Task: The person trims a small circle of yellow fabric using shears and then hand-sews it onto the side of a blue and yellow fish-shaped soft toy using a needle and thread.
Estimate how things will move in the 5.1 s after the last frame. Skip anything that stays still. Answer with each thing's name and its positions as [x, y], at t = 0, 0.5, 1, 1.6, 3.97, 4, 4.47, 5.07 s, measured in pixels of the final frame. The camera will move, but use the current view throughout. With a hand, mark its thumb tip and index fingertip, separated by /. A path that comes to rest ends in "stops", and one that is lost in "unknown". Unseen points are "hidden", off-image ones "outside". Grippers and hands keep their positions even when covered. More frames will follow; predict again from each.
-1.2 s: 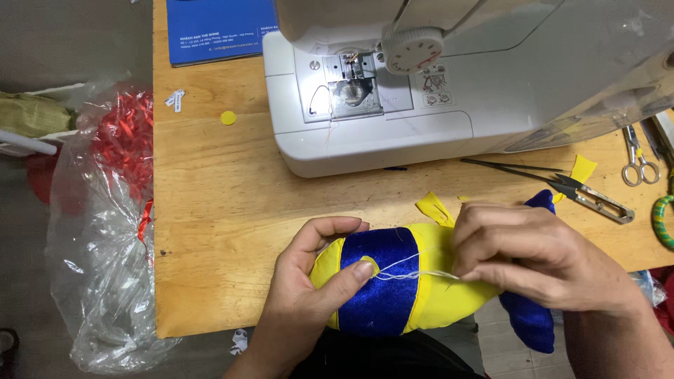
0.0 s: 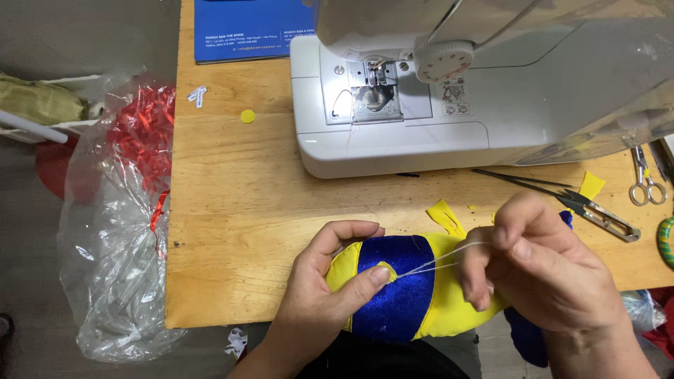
sewing needle with white thread: [491, 244] [492, 266] [479, 258] [475, 242] [540, 152] [540, 151] [421, 248] [413, 261]
left hand: [383, 270]/[377, 234] [385, 275]/[390, 245] [397, 265]/[393, 272] [381, 257]/[383, 244] [390, 281]/[386, 232] [389, 286]/[383, 229] [384, 257]/[375, 230] [387, 266]/[377, 236]
right hand: [517, 247]/[506, 249] [526, 280]/[519, 290] [509, 257]/[502, 266] [503, 250]/[492, 250] unknown

